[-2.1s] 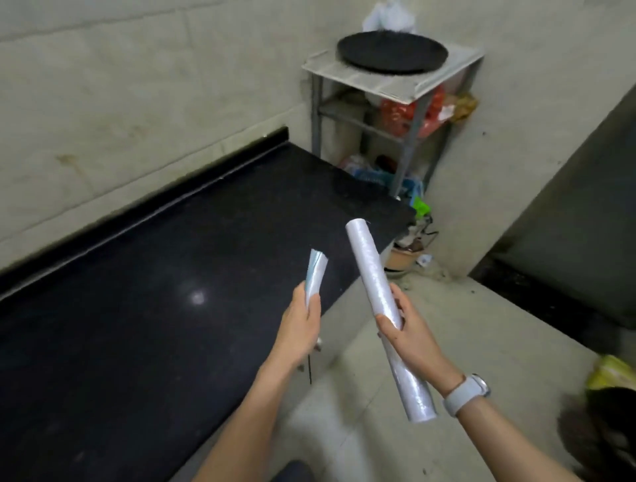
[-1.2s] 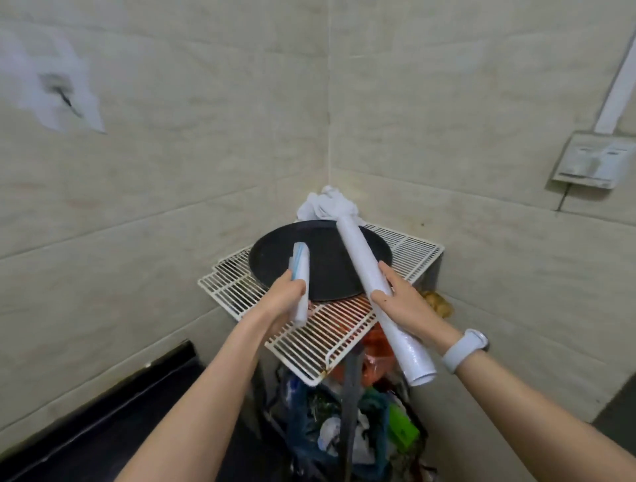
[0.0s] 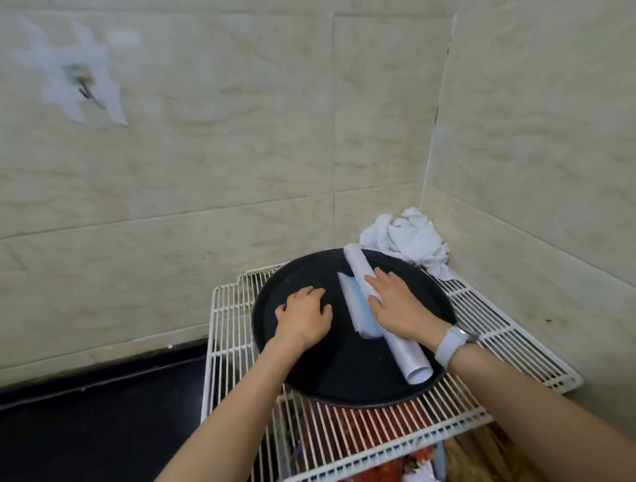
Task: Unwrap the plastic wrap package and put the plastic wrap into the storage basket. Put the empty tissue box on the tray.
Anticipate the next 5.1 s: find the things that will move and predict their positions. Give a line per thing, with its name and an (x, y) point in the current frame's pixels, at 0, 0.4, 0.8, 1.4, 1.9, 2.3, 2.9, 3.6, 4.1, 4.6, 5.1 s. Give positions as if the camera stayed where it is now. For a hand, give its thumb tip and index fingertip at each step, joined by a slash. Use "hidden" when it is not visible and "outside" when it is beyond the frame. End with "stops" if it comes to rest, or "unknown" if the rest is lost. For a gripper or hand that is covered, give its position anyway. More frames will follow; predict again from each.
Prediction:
long plastic wrap roll: (388, 313) (387, 300) stops
left hand: (328, 303)/(321, 286) (8, 393)/(20, 357) unknown
right hand: (371, 294)/(367, 273) (110, 352)/(100, 341) unknown

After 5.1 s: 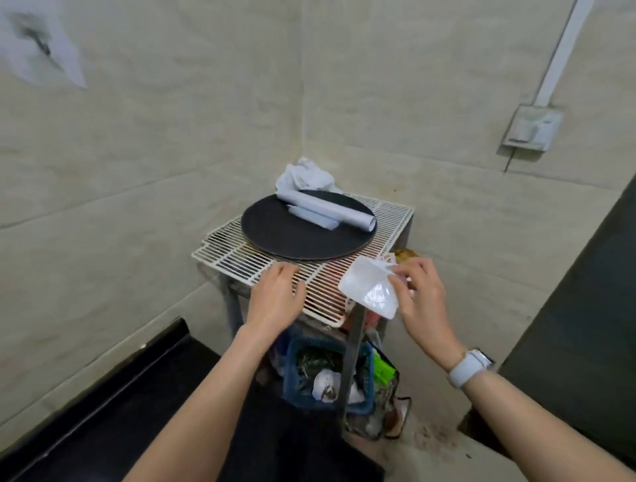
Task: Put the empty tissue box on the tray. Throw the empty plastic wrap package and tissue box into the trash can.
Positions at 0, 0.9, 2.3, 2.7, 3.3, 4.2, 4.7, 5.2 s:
crumpled white empty tissue pack: (371, 285) (293, 218) hidden hidden hidden hidden hidden hidden
left hand: (299, 280)/(294, 266) (264, 247)/(248, 242) unknown
right hand: (392, 274)/(388, 275) (314, 212)/(307, 215) unknown

